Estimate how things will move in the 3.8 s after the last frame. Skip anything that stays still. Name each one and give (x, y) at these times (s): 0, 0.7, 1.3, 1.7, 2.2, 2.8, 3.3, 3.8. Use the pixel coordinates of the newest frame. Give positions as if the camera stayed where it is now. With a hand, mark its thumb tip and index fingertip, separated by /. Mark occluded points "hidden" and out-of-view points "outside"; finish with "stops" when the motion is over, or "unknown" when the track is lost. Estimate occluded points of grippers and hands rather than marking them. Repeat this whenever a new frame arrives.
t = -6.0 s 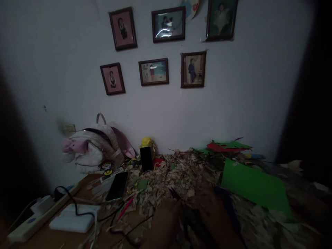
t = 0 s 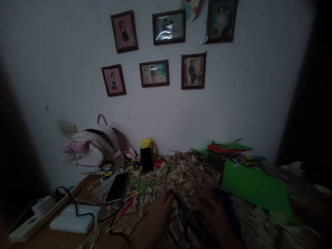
dried pale brown leaf: hidden (191, 194) (191, 194) (191, 194) (191, 194) (191, 194) (166, 184) (156, 183)
left hand: (165, 206)/(176, 195) (176, 208)/(184, 205) (177, 210)/(184, 208) (176, 210)/(182, 210) (174, 211)/(181, 213) (169, 206)/(177, 202) (152, 198)/(159, 190) (149, 193)/(154, 186)
right hand: (197, 204)/(198, 199) (197, 201)/(198, 200) (198, 202)/(198, 203) (196, 203)/(196, 202) (195, 206)/(195, 206) (198, 201)/(197, 199) unknown

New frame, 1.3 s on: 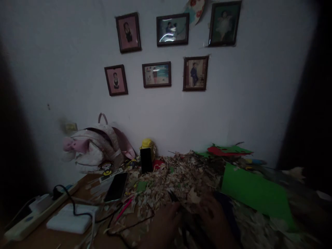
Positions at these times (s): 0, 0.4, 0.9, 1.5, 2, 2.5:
dried pale brown leaf: (193, 196) (193, 196) (193, 196) (193, 196) (166, 185) (156, 184)
left hand: (176, 213)/(184, 210) (175, 212)/(181, 212) (174, 213)/(180, 215) (168, 208)/(177, 203) (152, 199)/(158, 191) (148, 194)/(154, 187)

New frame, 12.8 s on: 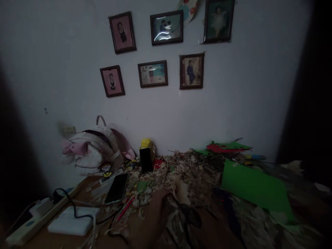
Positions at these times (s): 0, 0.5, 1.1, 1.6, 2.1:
left hand: (163, 205)/(170, 195) (176, 213)/(181, 209) (179, 212)/(181, 206) (182, 218)/(183, 211) (182, 218)/(184, 209)
right hand: (192, 223)/(189, 209) (201, 199)/(198, 202) (192, 212)/(193, 209) (192, 210)/(194, 210) (191, 209)/(195, 206)

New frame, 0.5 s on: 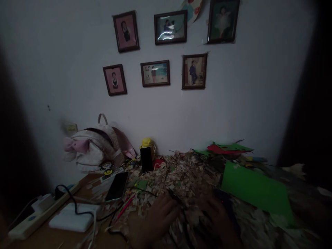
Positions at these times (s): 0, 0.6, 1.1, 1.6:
left hand: (176, 212)/(181, 209) (179, 211)/(181, 206) (182, 217)/(183, 210) (182, 217)/(184, 209)
right hand: (201, 199)/(198, 202) (192, 212)/(192, 209) (192, 209)/(193, 210) (191, 208)/(195, 206)

